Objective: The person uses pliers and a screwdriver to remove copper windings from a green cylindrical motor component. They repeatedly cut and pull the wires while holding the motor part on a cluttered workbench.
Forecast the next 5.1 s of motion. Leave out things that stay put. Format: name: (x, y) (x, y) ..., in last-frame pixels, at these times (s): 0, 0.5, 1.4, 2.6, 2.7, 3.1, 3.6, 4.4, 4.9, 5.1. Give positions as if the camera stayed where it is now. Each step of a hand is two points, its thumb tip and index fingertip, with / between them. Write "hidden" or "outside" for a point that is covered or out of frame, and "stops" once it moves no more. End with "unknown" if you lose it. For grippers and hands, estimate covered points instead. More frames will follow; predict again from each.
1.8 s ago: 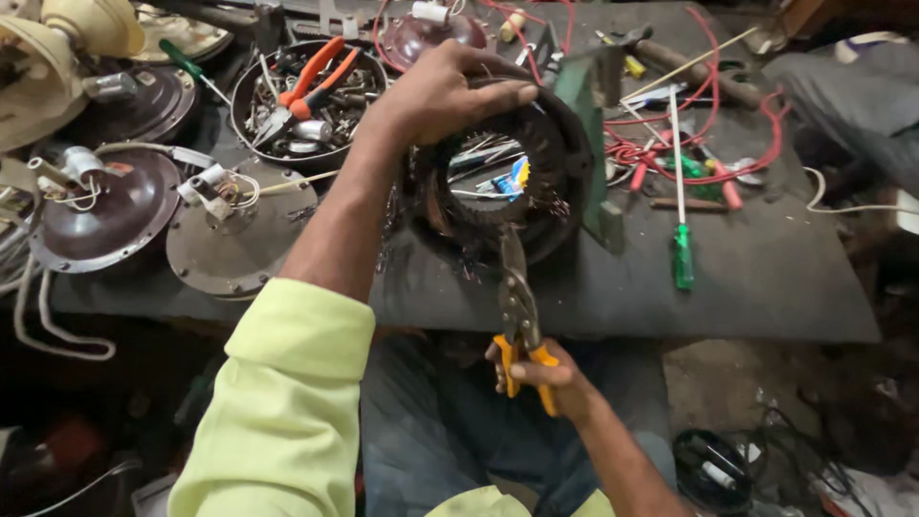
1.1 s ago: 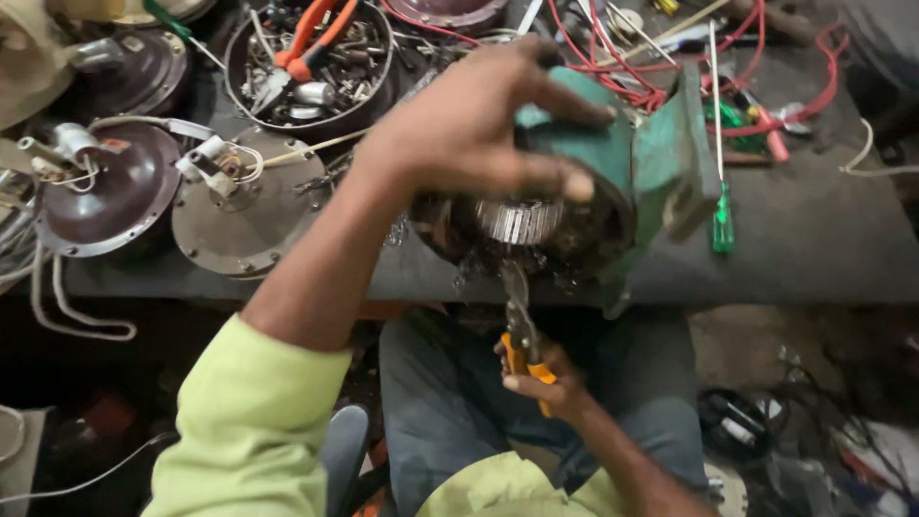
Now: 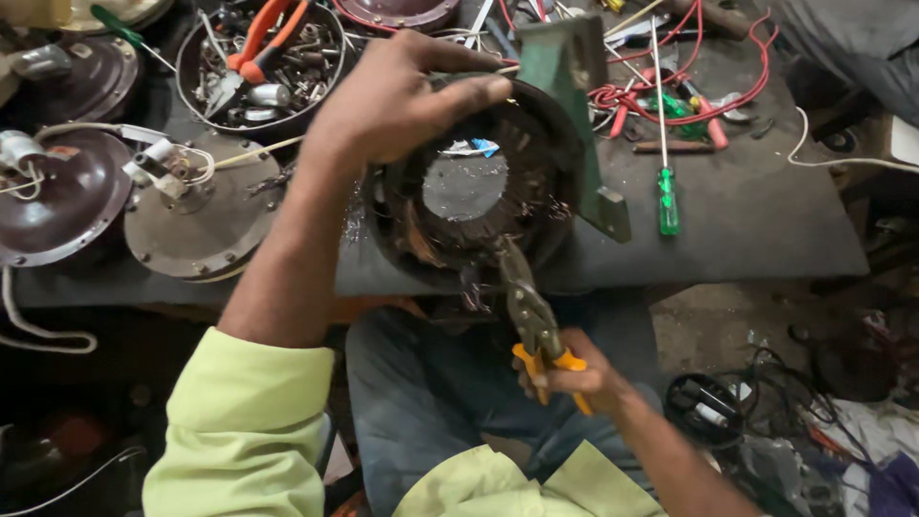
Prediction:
green cylindrical motor housing: (495, 169) (492, 163) (495, 170) (540, 178) (532, 158) (522, 153) (528, 157) (505, 140) (500, 140) (494, 137)
yellow-handled cutting pliers: (537, 327) (545, 330) (530, 330) (769, 259) (750, 294) (540, 371) (526, 346) (513, 309) (506, 300) (503, 303)
left hand: (493, 96)/(490, 67) (497, 93)/(485, 62) (507, 103)/(498, 61) (567, 217)/(578, 139) (569, 186)/(561, 89) (580, 172)/(558, 89) (575, 188)/(553, 93) (542, 110)/(513, 48) (540, 103)/(514, 40) (533, 91)/(516, 30)
right hand: (544, 383)/(519, 364) (559, 392)/(536, 372) (523, 376)/(520, 350) (728, 292)/(740, 293) (719, 345)/(707, 328) (542, 438)/(516, 386) (520, 407)/(507, 360) (498, 374)/(483, 331) (481, 344)/(475, 324) (490, 360)/(473, 324)

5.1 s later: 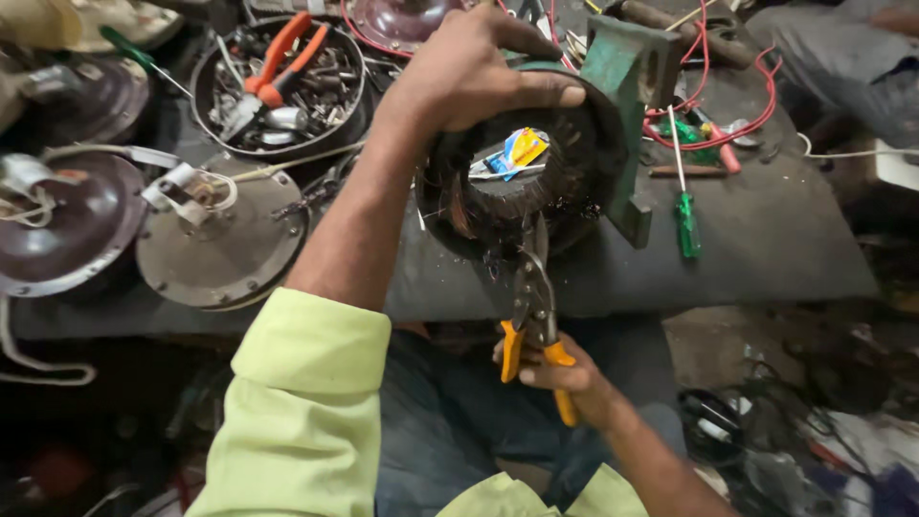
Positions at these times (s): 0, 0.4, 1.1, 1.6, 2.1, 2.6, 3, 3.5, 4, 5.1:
green cylindrical motor housing: (531, 151) (536, 153) (536, 151) (531, 137) (527, 128) (536, 207) (559, 188) (534, 176) (529, 168) (528, 170)
yellow-handled cutting pliers: (534, 316) (530, 313) (527, 313) (540, 307) (530, 287) (498, 355) (536, 335) (533, 336) (534, 341) (521, 352)
left hand: (574, 105)/(550, 51) (571, 101)/(551, 52) (567, 97)/(547, 52) (555, 78)/(544, 45) (554, 69)/(543, 31) (545, 250)/(570, 149) (598, 189)/(567, 108) (564, 129)/(538, 75) (554, 114)/(534, 67) (546, 116)/(526, 73)
right hand: (526, 374)/(504, 339) (510, 358)/(504, 337) (493, 358)/(502, 355) (521, 352)/(527, 343) (501, 330)/(523, 333) (483, 398)/(483, 368) (530, 394)/(512, 347) (528, 394)/(506, 354) (539, 402)/(507, 354) (517, 405)/(499, 364)

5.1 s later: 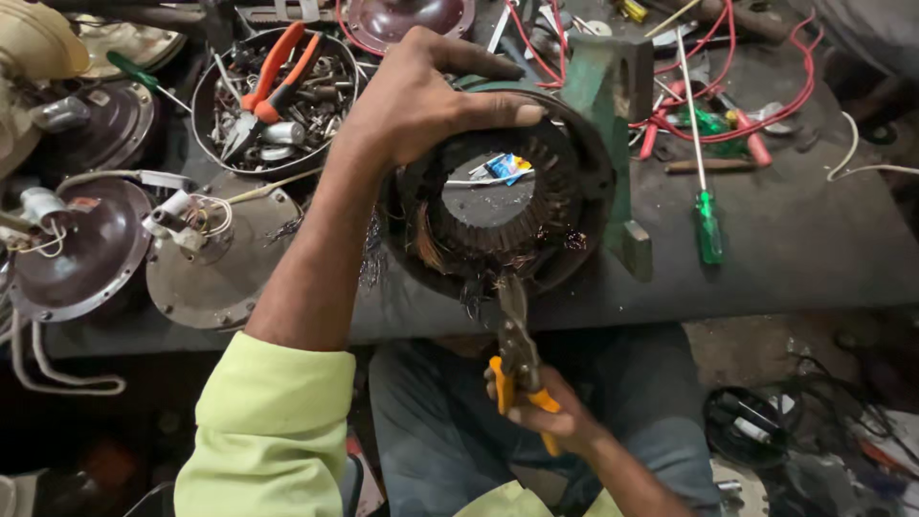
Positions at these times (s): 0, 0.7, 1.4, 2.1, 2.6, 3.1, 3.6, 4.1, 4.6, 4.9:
yellow-handled cutting pliers: (518, 359) (525, 347) (520, 339) (515, 338) (524, 374) (541, 400) (523, 359) (545, 335) (558, 412) (544, 393)
left hand: (528, 123)/(511, 73) (529, 111)/(510, 68) (548, 129)/(523, 67) (529, 125)/(516, 67) (526, 115)/(509, 67) (555, 141)/(529, 75) (550, 135)/(517, 79) (545, 130)/(517, 78) (553, 153)/(516, 88) (564, 164)/(525, 86)
right hand: (512, 415)/(496, 371) (513, 399)/(505, 375) (498, 384)/(504, 358) (495, 374)/(512, 354) (521, 433)/(508, 385) (532, 443)/(521, 419) (512, 424)/(495, 363) (524, 366)/(546, 352) (556, 478)/(542, 433) (540, 444)/(527, 405)

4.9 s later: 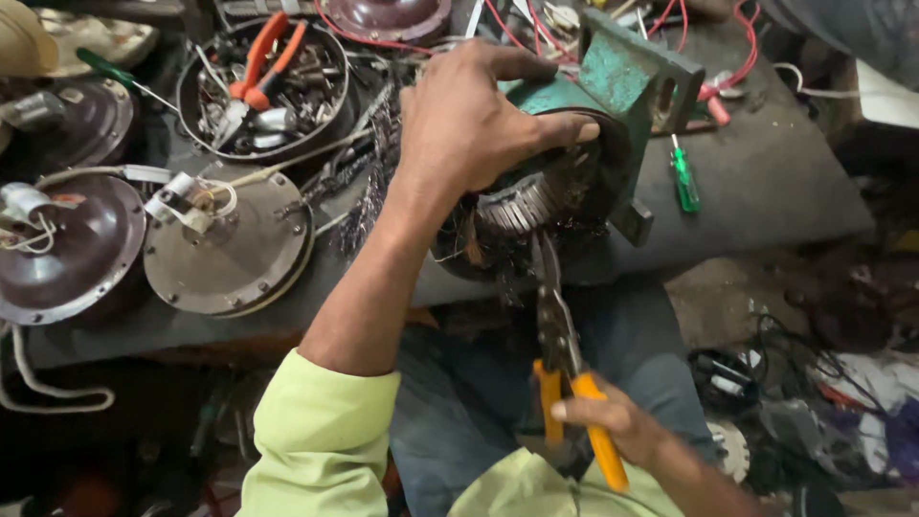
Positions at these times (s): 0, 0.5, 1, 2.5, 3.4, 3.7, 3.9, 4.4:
green cylindrical motor housing: (543, 151) (571, 157) (574, 156) (581, 154) (544, 171) (548, 168) (552, 173) (543, 173)
yellow-handled cutting pliers: (564, 359) (782, 304) (729, 168) (745, 184) stops
left hand: (590, 132)/(546, 63) (588, 196)/(571, 112) (619, 174)/(568, 99) (611, 155)/(576, 92) (538, 259)/(419, 248) (534, 269)/(420, 249) (540, 259)/(421, 245) (528, 270)/(424, 253)
right hand: (564, 407)/(544, 375) (737, 352)/(783, 318) (703, 193)/(752, 149) (587, 276)/(552, 241) (557, 245)/(626, 162) (568, 237)/(623, 160) (564, 254)/(627, 159) (557, 231)/(627, 161)

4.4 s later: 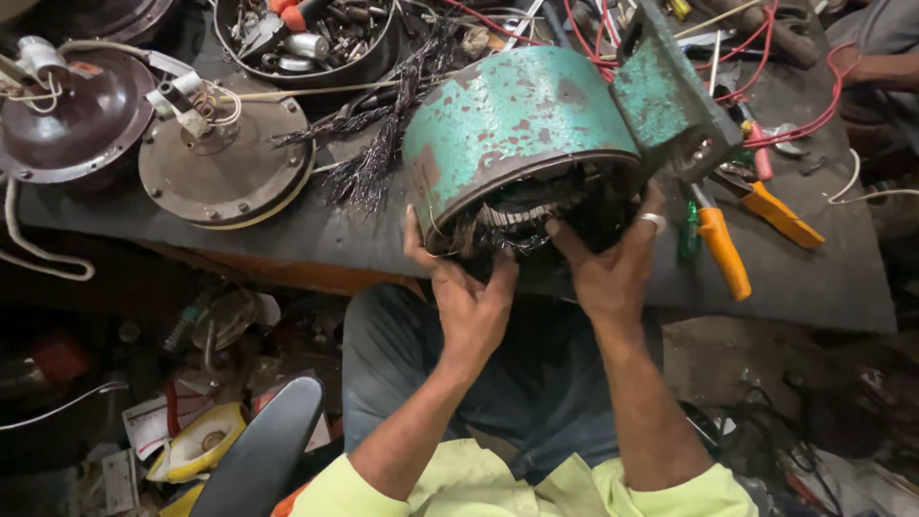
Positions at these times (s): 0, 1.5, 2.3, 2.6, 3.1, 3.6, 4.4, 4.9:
green cylindrical motor housing: (531, 146) (538, 138) (550, 109) (525, 114) (519, 111) (518, 119) (535, 131) (555, 140)
long green-handled screwdriver: (691, 215) (703, 274) (699, 337) (604, 360) (602, 325) (564, 278) (518, 331) (768, 241)
left hand: (506, 255)/(406, 208) (516, 204)/(417, 126) (637, 123)/(601, 62) (585, 45)/(564, 7) (571, 40)/(557, 11) (571, 45)/(564, 12) (607, 181)/(602, 92) (547, 217)/(505, 175)
right hand: (548, 225)/(639, 172) (676, 349)/(698, 314) (717, 477)/(729, 411) (626, 449)/(636, 411) (610, 403)/(624, 363) (584, 358)/(592, 322) (498, 407)/(495, 384) (742, 352)/(767, 325)

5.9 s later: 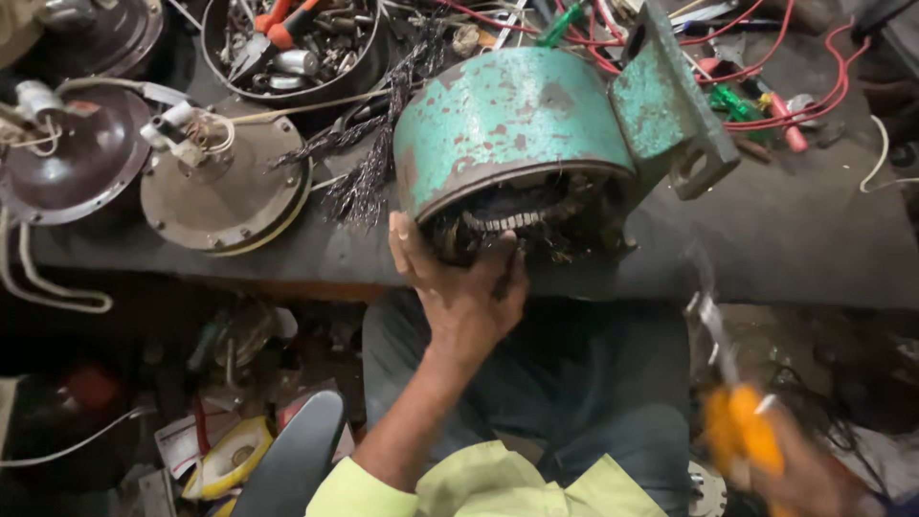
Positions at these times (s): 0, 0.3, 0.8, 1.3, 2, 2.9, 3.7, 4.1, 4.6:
green cylindrical motor housing: (524, 144) (522, 144) (523, 142) (520, 127) (530, 111) (514, 113) (537, 122) (533, 150) (508, 140)
yellow-handled cutting pliers: (729, 381) (571, 387) (544, 365) (528, 320) (526, 280) (528, 287) (544, 292) (756, 352) (554, 395)
left hand: (518, 255)/(507, 232) (512, 258)/(503, 234) (511, 267)/(503, 239) (592, 165)/(549, 49) (565, 57)/outside (546, 19)/outside (571, 106)/(559, 12) (564, 188)/(507, 106) (504, 269)/(505, 243)
right hand: (692, 421)/(728, 333) (597, 484)/(571, 381) (569, 450)/(563, 353) (517, 367)/(529, 320) (515, 337)/(514, 323) (528, 340)/(513, 319) (522, 339)/(532, 315) (729, 399)/(733, 367) (560, 439)/(544, 382)

